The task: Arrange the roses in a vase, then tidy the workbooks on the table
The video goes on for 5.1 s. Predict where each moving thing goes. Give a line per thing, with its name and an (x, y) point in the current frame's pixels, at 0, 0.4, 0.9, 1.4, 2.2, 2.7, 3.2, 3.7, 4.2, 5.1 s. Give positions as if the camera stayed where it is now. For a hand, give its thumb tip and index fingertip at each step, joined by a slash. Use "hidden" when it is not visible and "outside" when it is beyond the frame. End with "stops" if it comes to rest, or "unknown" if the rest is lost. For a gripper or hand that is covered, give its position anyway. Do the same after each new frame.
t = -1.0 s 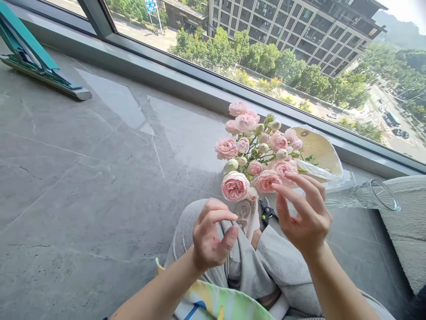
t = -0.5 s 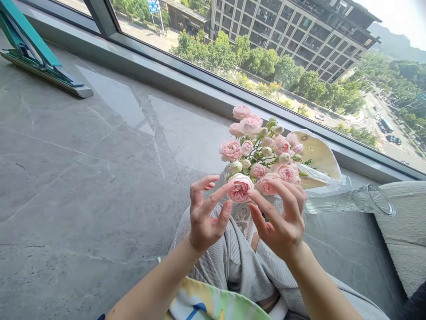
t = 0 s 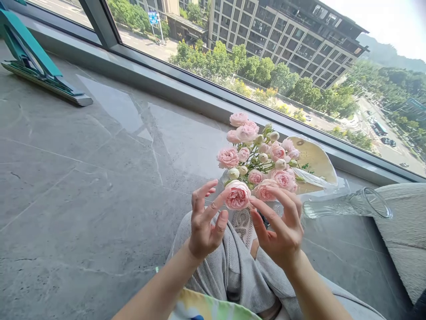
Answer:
left hand: (223, 211)/(230, 191) (210, 204)/(207, 187) (215, 198)/(213, 192) (232, 196)/(228, 192) (229, 197)/(220, 191) (246, 204)/(239, 193) (260, 194)/(255, 181) (246, 186)/(243, 183) (248, 185)/(247, 182) (265, 234)/(265, 224)
right hand: (257, 209)/(252, 201) (278, 223)/(272, 220) (290, 230)/(286, 226) (305, 216)/(303, 207) (275, 194)/(275, 185) (273, 189)/(273, 171) (271, 192)/(271, 178) (269, 193)/(269, 182) (274, 189)/(271, 184) (294, 232)/(288, 228)

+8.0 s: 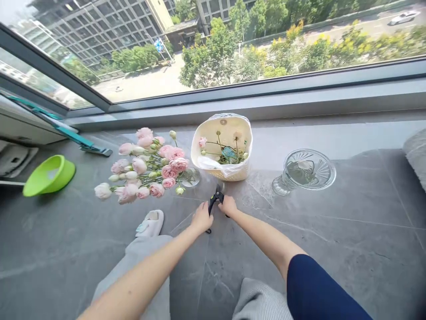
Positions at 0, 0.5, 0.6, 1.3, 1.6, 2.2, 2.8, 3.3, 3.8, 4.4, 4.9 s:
black pruning shears with green lock: (217, 196) (258, 220) (260, 214) (239, 260) outside hidden hidden hidden hidden hidden hidden
tall flared cut-glass vase: (303, 172) (303, 172) (303, 172) (302, 177) (328, 244) hidden hidden hidden hidden hidden hidden
left hand: (209, 214)/(206, 202) (256, 230)/(254, 241) (262, 228)/(257, 245) (241, 293)/(235, 319) unknown
right hand: (222, 205)/(222, 203) (259, 234)/(258, 232) (273, 232)/(272, 224) (313, 190)/(313, 182) (377, 294)/(355, 252) unknown

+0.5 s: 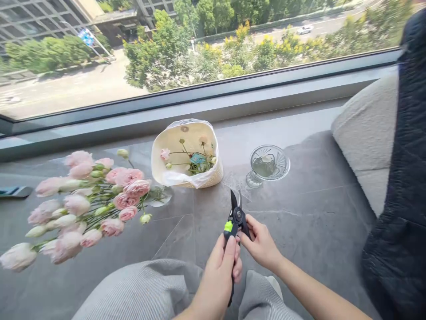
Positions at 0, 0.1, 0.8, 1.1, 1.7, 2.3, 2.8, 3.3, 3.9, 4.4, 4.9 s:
black pruning shears with green lock: (235, 220) (234, 216) (221, 268) outside hidden hidden hidden hidden hidden hidden hidden
tall flared cut-glass vase: (267, 165) (267, 165) (268, 169) (291, 223) hidden hidden hidden hidden hidden hidden hidden
left hand: (232, 233)/(235, 242) (235, 231)/(237, 245) (225, 300)/outside unknown
right hand: (239, 233)/(237, 231) (249, 228)/(247, 221) (276, 179)/(275, 171) (323, 253)/(309, 224) unknown

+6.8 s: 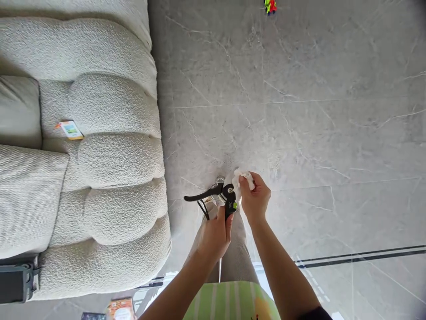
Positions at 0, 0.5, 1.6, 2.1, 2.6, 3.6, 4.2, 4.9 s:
black pruning shears with green lock: (225, 195) (213, 201) (216, 204) (208, 200) (209, 198) (206, 208) (203, 204) (194, 197)
crumpled white tissue: (244, 179) (268, 173) (231, 179) hidden hidden (225, 213) (221, 214) hidden
left hand: (230, 213)/(228, 214) (212, 225)/(211, 227) (202, 218)/(213, 230) (196, 216)/(209, 226) (206, 212)/(209, 191) (208, 219)/(209, 195) (205, 208)/(212, 196) (202, 194)/(197, 193)
right hand: (241, 177)/(241, 175) (265, 167)/(263, 168) (220, 187)/(231, 187) (232, 200)/(228, 197) (214, 207)/(213, 202) (206, 230)/(205, 211) (200, 231)/(205, 205) (228, 193)/(229, 193)

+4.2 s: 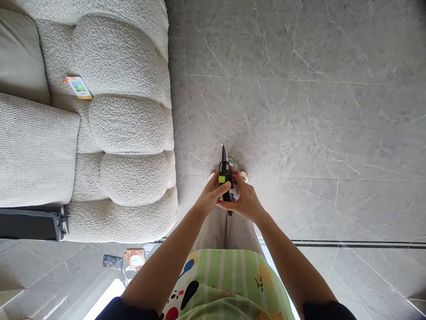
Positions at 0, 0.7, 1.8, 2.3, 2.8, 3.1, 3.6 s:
black pruning shears with green lock: (225, 177) (204, 172) (58, 45) hidden hidden hidden hidden
tall flared cut-glass vase: (232, 168) (228, 169) (127, 37) hidden hidden hidden hidden
left hand: (229, 180)/(233, 170) (213, 170)/(207, 169) (90, 23)/(121, 23) unknown
right hand: (220, 201)/(225, 178) (237, 173)/(238, 173) unknown

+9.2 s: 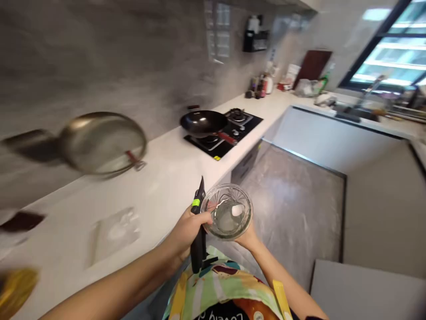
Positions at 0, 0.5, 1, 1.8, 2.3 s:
black pruning shears with green lock: (198, 213) (301, 131) (312, 102) (335, 98) (346, 103)
tall flared cut-glass vase: (227, 212) (311, 147) (345, 123) (374, 102) (371, 109)
left hand: (213, 220)/(215, 208) (312, 133)/(309, 137) (320, 101)/(315, 105) (340, 98)/(337, 100) (350, 102)/(346, 106)
right hand: (220, 237)/(230, 205) (294, 162)/(301, 157) unknown

